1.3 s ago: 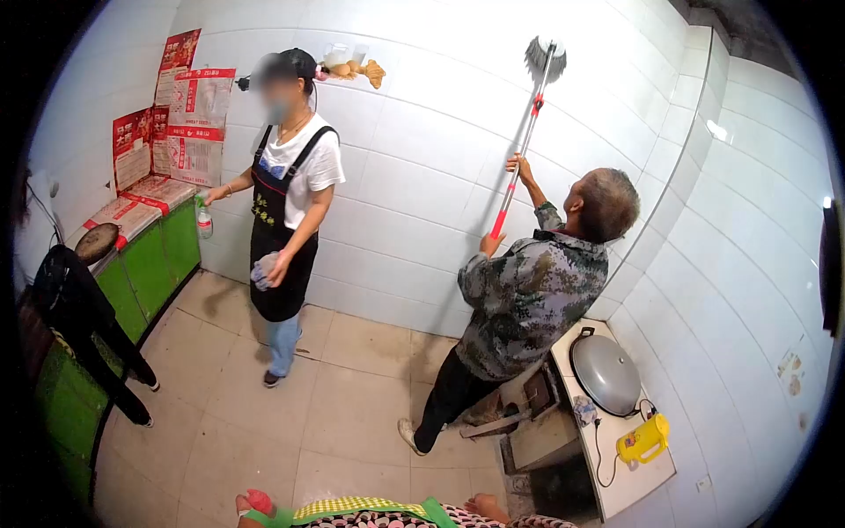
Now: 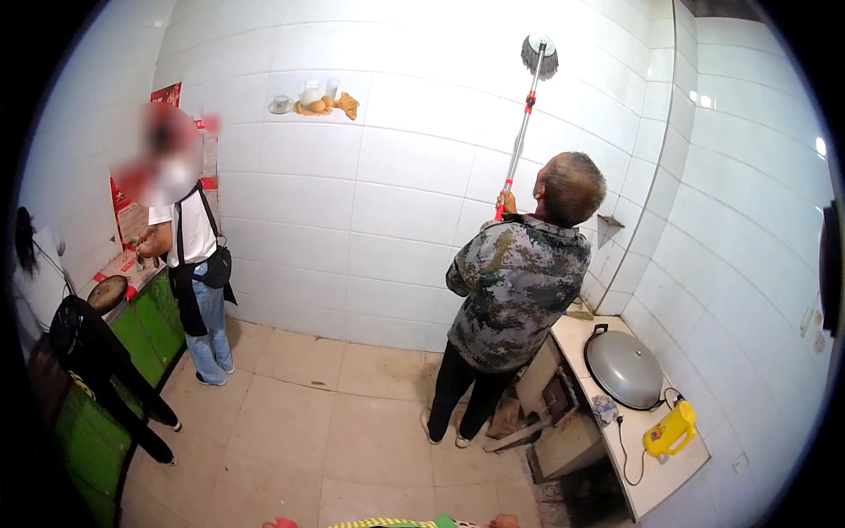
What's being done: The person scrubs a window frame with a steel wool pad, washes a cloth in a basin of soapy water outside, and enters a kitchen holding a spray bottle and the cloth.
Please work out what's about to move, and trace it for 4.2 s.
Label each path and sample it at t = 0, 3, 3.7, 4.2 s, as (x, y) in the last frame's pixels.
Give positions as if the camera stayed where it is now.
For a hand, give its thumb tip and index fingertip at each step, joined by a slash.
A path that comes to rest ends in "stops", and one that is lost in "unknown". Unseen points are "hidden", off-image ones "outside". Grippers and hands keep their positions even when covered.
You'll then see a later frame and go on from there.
pink cleaning cloth: (284, 523) (301, 469) (260, 482) (214, 508)
left hand: (273, 511)/(276, 515) (304, 468)/(303, 467) (251, 472)/(251, 474) (206, 501)/(205, 499)
right hand: (497, 512)/(491, 513) outside outside (428, 488)/(427, 489)

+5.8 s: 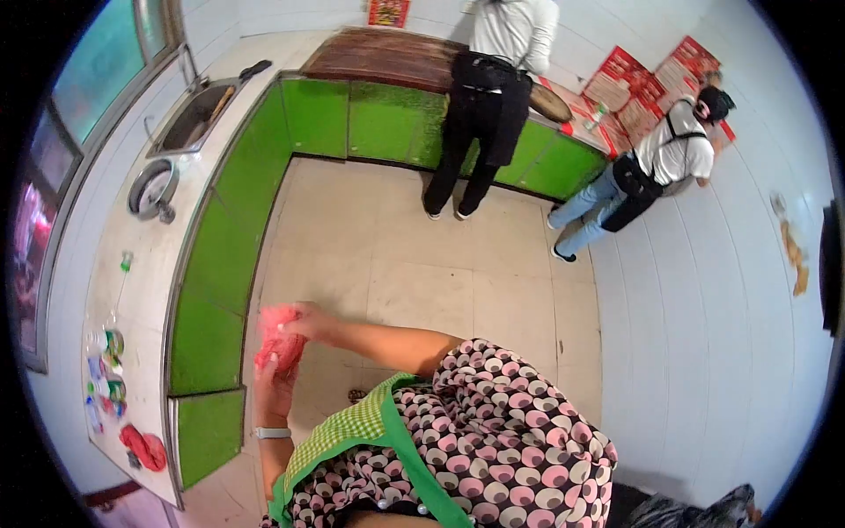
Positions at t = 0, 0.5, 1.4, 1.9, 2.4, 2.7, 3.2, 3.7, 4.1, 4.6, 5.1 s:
pink cleaning cloth: (280, 338) (302, 316) (296, 289) (300, 284) (334, 286) (343, 277) (319, 300) (284, 381) (274, 420) (253, 447) (260, 483)
spray bottle with green nozzle: (597, 114) (597, 114) (597, 114) (597, 114) (623, 102) (618, 115) (390, 202) (236, 371) (230, 431) (211, 461) (200, 474)
left hand: (274, 354)/(275, 340) (274, 285)/(288, 281) (282, 271)/(287, 274) (288, 271)/(291, 278) (304, 276)/(320, 264) (316, 273)/(329, 259) (290, 293)/(302, 284) (259, 374)/(240, 380) (253, 427)/(252, 438) (239, 459)/(243, 463) (248, 493)/(251, 489)
right hand: (283, 335)/(278, 326) (393, 291)/(390, 287) (508, 288)/(509, 284) (596, 169)/(600, 169) (627, 110)/(632, 110) (626, 111)/(630, 111) (436, 162)/(441, 153) (219, 365)/(211, 362) (216, 433)/(207, 435) (211, 466)/(209, 469) (198, 479)/(197, 479)

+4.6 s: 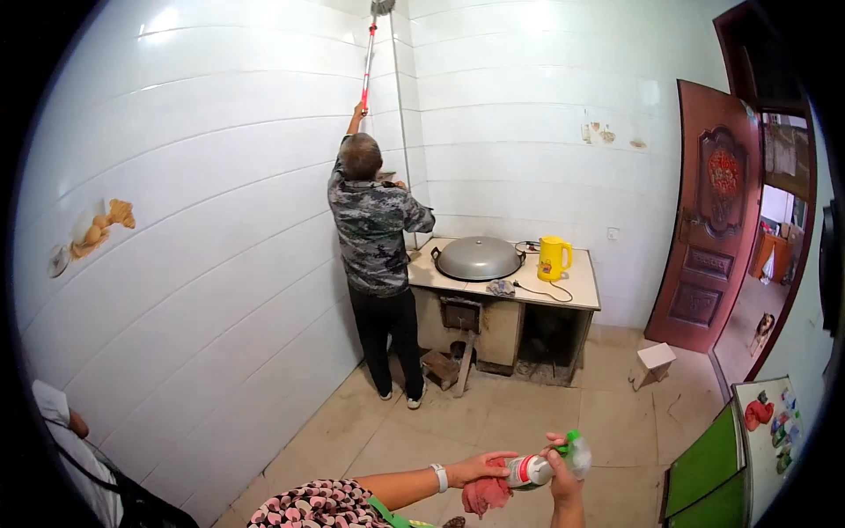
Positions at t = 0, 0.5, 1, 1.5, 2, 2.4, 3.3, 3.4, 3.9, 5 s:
pink cleaning cloth: (486, 491) (526, 415) (535, 381) (563, 348) (563, 344) (578, 333) (583, 327) (582, 328) (587, 328) (591, 330)
spray bottle with green nozzle: (541, 466) (611, 397) (672, 424) (674, 396) (686, 401) (701, 400) (713, 407) (712, 416) (714, 410) (690, 429)
left hand: (511, 469)/(522, 456) (545, 394)/(544, 400) (539, 360)/(540, 365) (571, 339)/(571, 344) (575, 333)/(573, 336) (590, 327)/(588, 329) (595, 323)/(593, 325) (594, 323)/(592, 325) (600, 324)/(597, 325) (603, 328)/(600, 329)
right hand: (552, 450)/(560, 440) (619, 386)/(623, 383) (680, 418)/(687, 417) (684, 397)/(687, 399) (697, 405)/(696, 411) (707, 409)/(704, 416) (720, 416)/(717, 424) (722, 426)/(719, 434) (719, 419)/(717, 426) (691, 440)/(690, 446)

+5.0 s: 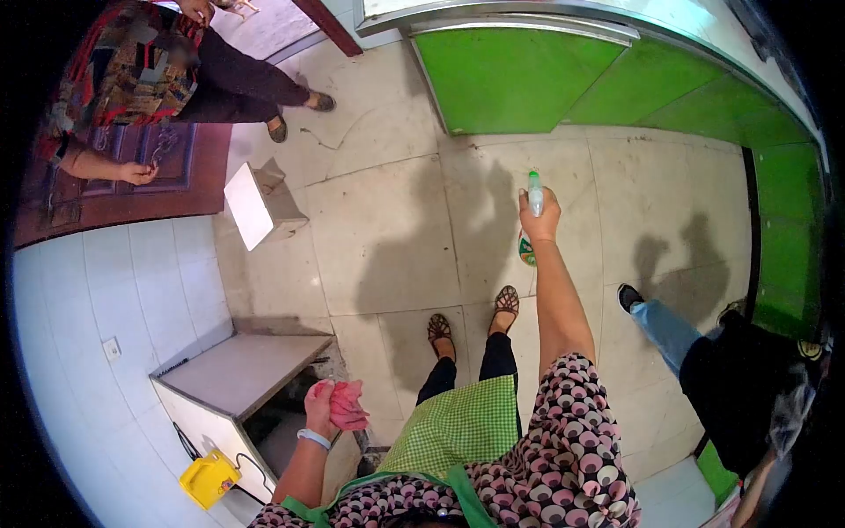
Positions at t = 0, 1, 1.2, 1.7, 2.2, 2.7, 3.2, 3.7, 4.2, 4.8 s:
pink cleaning cloth: (347, 405) (346, 361) (360, 362) (363, 352) (362, 334) (348, 327) (353, 337) (353, 321) (379, 296) (407, 255)
spray bottle with green nozzle: (531, 224) (534, 197) (544, 188) (532, 179) (568, 180) (561, 214) (530, 226) (548, 232) (523, 182) (614, 181)
left hand: (332, 380)/(332, 379) (336, 333)/(341, 334) (347, 334)/(348, 333) (356, 324)/(355, 320) (356, 303)/(357, 300) (344, 295)/(343, 293) (348, 308)/(347, 305) (350, 292)/(350, 290) (377, 264)/(374, 263) (414, 222)/(408, 221)
right hand: (524, 188)/(532, 192) (527, 156)/(539, 157) (546, 137)/(552, 148) (527, 140)/(537, 143) (585, 131)/(591, 142) (578, 170)/(584, 180) (527, 189)/(536, 189) (549, 193)/(555, 196) (515, 161)/(525, 162) (616, 148)/(620, 154)

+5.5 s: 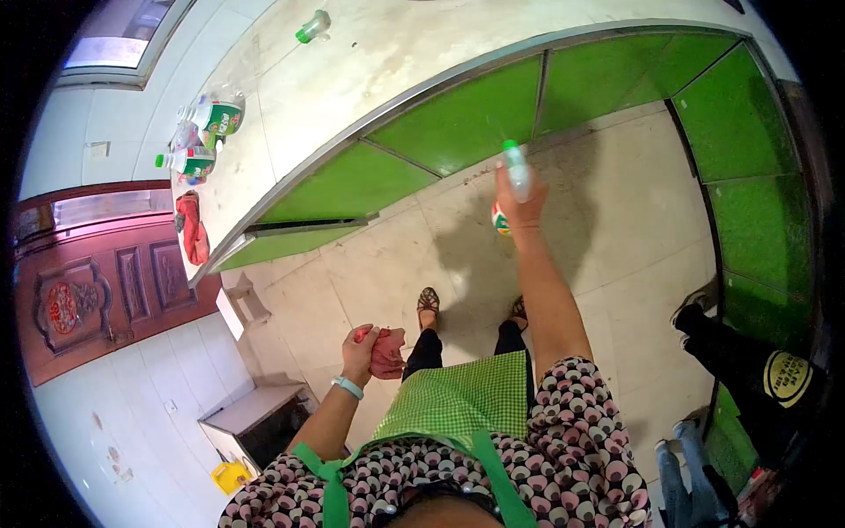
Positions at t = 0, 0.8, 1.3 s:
pink cleaning cloth: (385, 352) (413, 365) (427, 357)
spray bottle with green nozzle: (508, 195) (535, 225) (542, 223)
left hand: (375, 326)/(372, 323) (403, 338)/(397, 335) (417, 330)/(410, 328)
right hand: (497, 165)/(507, 171) (519, 215)/(530, 216) (532, 215)/(541, 219)

